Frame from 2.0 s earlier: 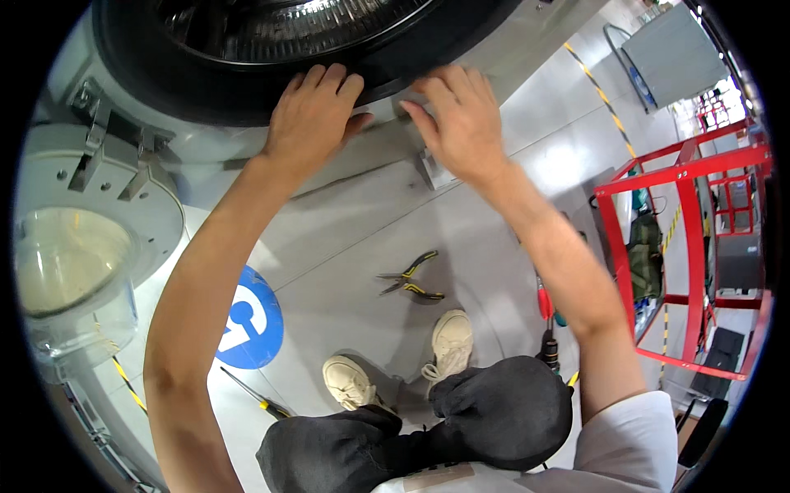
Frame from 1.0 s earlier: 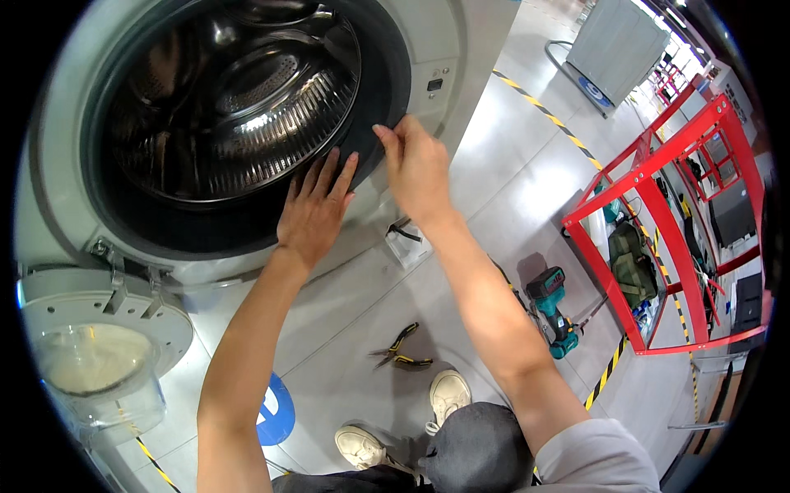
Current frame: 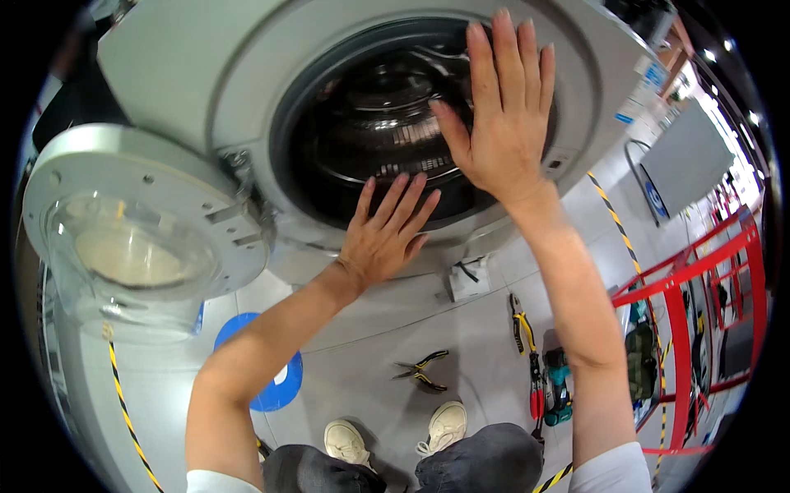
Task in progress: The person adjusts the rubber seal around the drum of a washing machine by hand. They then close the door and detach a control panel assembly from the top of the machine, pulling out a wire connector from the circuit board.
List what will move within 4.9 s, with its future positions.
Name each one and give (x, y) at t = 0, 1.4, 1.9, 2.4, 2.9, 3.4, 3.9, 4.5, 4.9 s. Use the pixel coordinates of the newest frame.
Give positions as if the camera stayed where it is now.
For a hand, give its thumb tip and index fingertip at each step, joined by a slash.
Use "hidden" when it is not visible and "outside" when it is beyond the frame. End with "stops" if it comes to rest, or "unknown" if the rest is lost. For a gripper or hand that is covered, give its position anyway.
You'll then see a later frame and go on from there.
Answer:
round washing machine door with glass bowl: (136, 234) (136, 234) (136, 234) (136, 234) (139, 318) (193, 391) (318, 402) (464, 156) (470, 155)
left hand: (424, 236)/(437, 196) (337, 240)/(321, 202) (38, 283)/(34, 270) (68, 257)/(66, 253) (96, 398)/(89, 384) outside outside (566, 189)/(542, 209) (568, 171)/(540, 193)
right hand: (447, 106)/(480, 38) (311, 202)/(282, 169) (407, 306)/(404, 295) (378, 344)/(381, 334) (385, 333)/(387, 323) (445, 400)/(449, 391) outside outside outside

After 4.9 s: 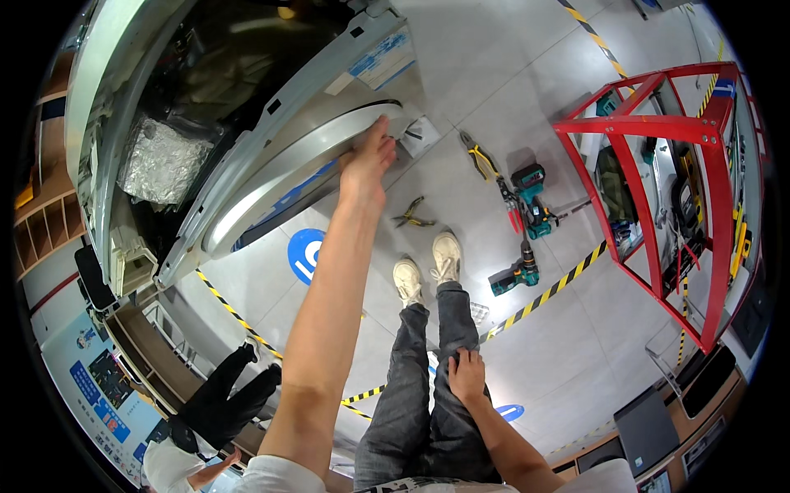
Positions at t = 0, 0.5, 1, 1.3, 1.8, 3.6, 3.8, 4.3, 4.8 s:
round washing machine door with glass bowl: (302, 173) (304, 176) (295, 180) (285, 181) (287, 201) stops
silver control panel assembly: hidden hidden hidden hidden hidden (213, 62) (213, 62) (217, 51) (220, 36)
left hand: (382, 117)/(380, 127) (389, 199)/(383, 192) (360, 349)/(362, 347) (360, 365)/(363, 362) (350, 362)/(354, 360) (235, 269)/(196, 229) (87, 242)/(82, 236) (96, 144)/(109, 149) (94, 144)/(104, 151)
right hand: (452, 361)/(461, 352) (452, 344)/(461, 335) (405, 110)/(375, 130) (401, 97)/(383, 117) (409, 119)/(392, 134) (532, 155)/(524, 155) (574, 0)/(558, 10) outside unknown

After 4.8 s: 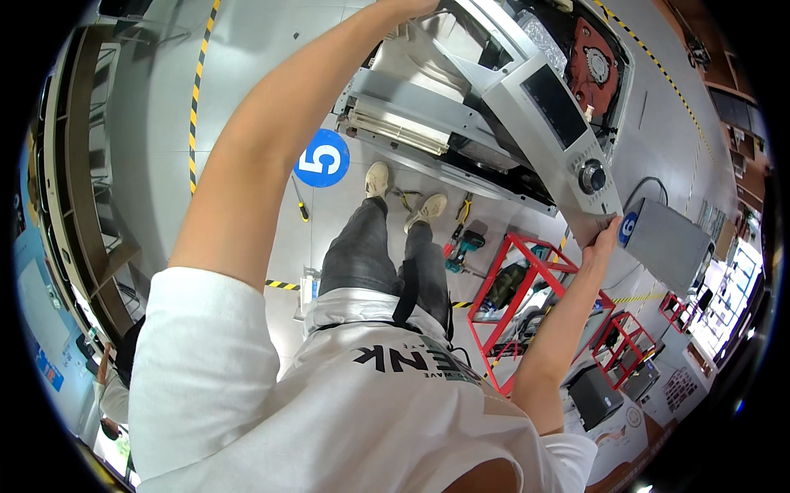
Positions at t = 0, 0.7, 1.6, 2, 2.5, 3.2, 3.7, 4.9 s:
silver control panel assembly: (533, 111) (533, 115) (479, 150) (463, 178) (454, 209) (453, 221) (453, 229) (438, 220)
left hand: outside outside/(438, 5) (311, 119)/(326, 108) (320, 149)/(316, 132) (289, 163)/(304, 145) (288, 176)/(293, 150) (289, 199)/(287, 161) (303, 192)/(314, 159)
right hand: (619, 215)/(607, 208) (621, 216)/(609, 210) (624, 211)/(610, 202) (618, 237)/(605, 218) (600, 267)/(585, 237) (570, 258)/(566, 237) stops

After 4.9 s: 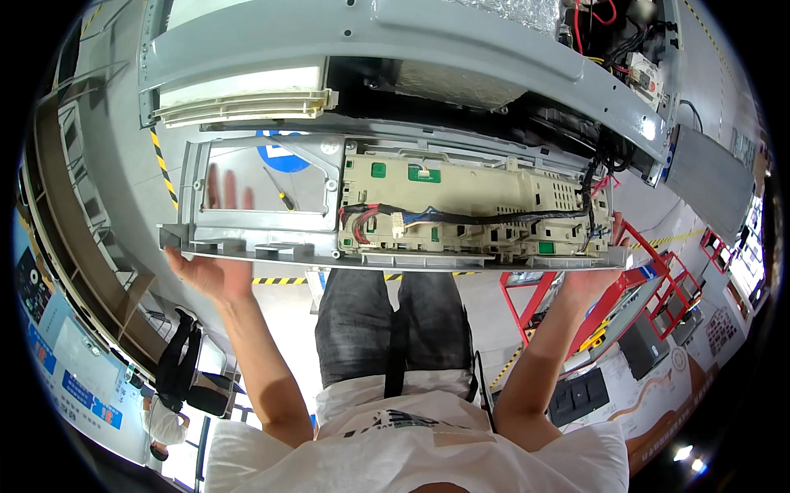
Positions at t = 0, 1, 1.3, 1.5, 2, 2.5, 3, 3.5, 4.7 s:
silver control panel assembly: (407, 210) (383, 207) (380, 209) (384, 208) (383, 211) (384, 210) (387, 210) (417, 212) (374, 200)
wire harness with white connector: (397, 224) (435, 238) (474, 182) (462, 160) (454, 146) (456, 151) (439, 200) (407, 199) (477, 153)
left hand: (167, 247)/(197, 178) (249, 249)/(280, 199) (245, 251)/(278, 199) (240, 249)/(274, 198) (237, 251)/(272, 198) (238, 254)/(273, 200) (245, 252)/(270, 202) (243, 251)/(273, 199) (242, 237)/(278, 190)
right hand: (626, 242)/(616, 212) (455, 233)/(439, 211) (464, 186)/(465, 193) (455, 163)/(451, 185) (451, 147)/(437, 172) (452, 155)/(438, 172) (452, 194)/(437, 160) (424, 202)/(435, 175) (468, 167)/(461, 143)

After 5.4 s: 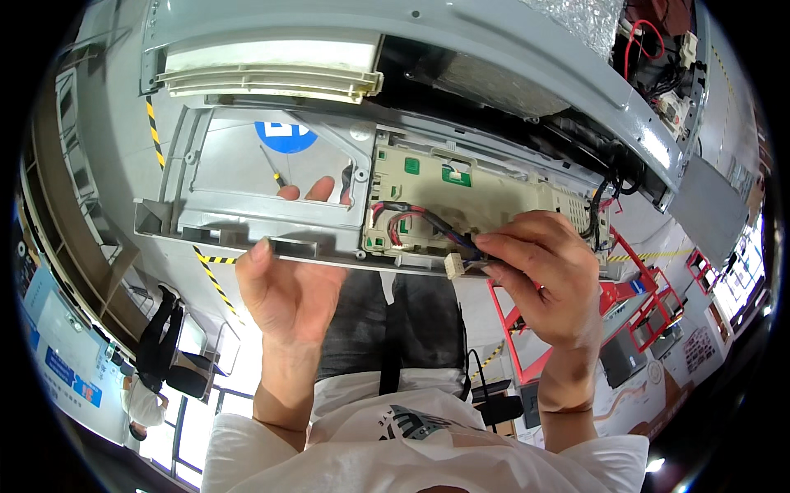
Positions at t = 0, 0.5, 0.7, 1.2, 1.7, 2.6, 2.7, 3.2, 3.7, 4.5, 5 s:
silver control panel assembly: (401, 203) (406, 203) (408, 202) (414, 219) (429, 216) (467, 212) (463, 215) (451, 208) (426, 197) (415, 165) (486, 178)
wire harness with white connector: (454, 264) (460, 245) (376, 218) stops
left hand: (259, 245)/(295, 184) (257, 248)/(292, 186) (256, 247)/(291, 187) (257, 265)/(284, 195) (242, 253)/(280, 183) (223, 244)/(260, 178) (227, 251)/(262, 185) (203, 226)/(260, 171) (170, 182)/(270, 143) (224, 112)/(317, 88) (205, 131)/(276, 101)
right hand: (490, 271)/(486, 240) (483, 295)/(490, 234) (509, 285)/(528, 233) (612, 261)/(605, 242) (630, 276)/(630, 257) (638, 279)/(636, 262) (639, 279)/(638, 262) (655, 276)/(641, 255) (673, 256)/(657, 234) (667, 218)/(656, 208) (677, 224)/(674, 215)

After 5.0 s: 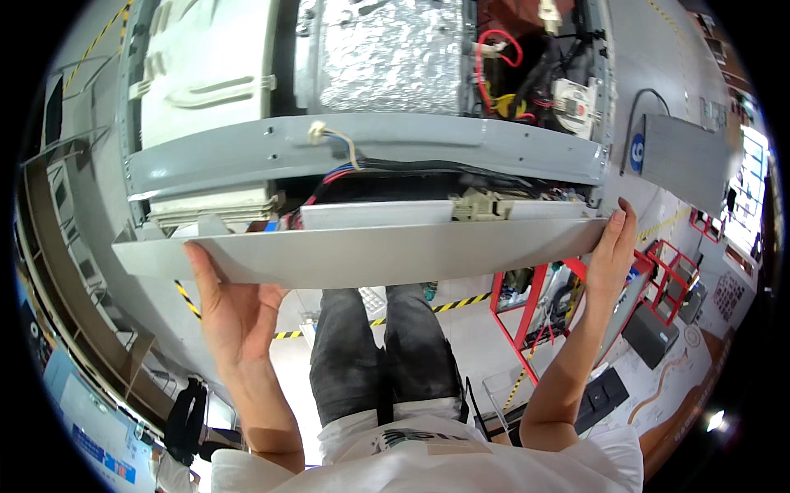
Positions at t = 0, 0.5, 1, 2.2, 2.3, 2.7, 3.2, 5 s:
silver control panel assembly: (377, 246) (369, 257) (351, 258) (413, 245) (443, 237) (454, 223) (449, 206) (360, 165)
left hand: (185, 252)/(227, 220) (188, 257)/(235, 233) (189, 259)/(235, 225) (176, 239)/(216, 210) (176, 230)/(217, 203) (170, 215)/(207, 191) (177, 201)/(204, 190) (148, 220)/(176, 180)
right hand: (620, 211)/(621, 201) (425, 234)/(415, 166) (418, 280)/(415, 171) (595, 224)/(639, 204) (587, 230)/(615, 217) (585, 214)/(592, 196) (583, 209)/(589, 191) (611, 168)/(585, 160)

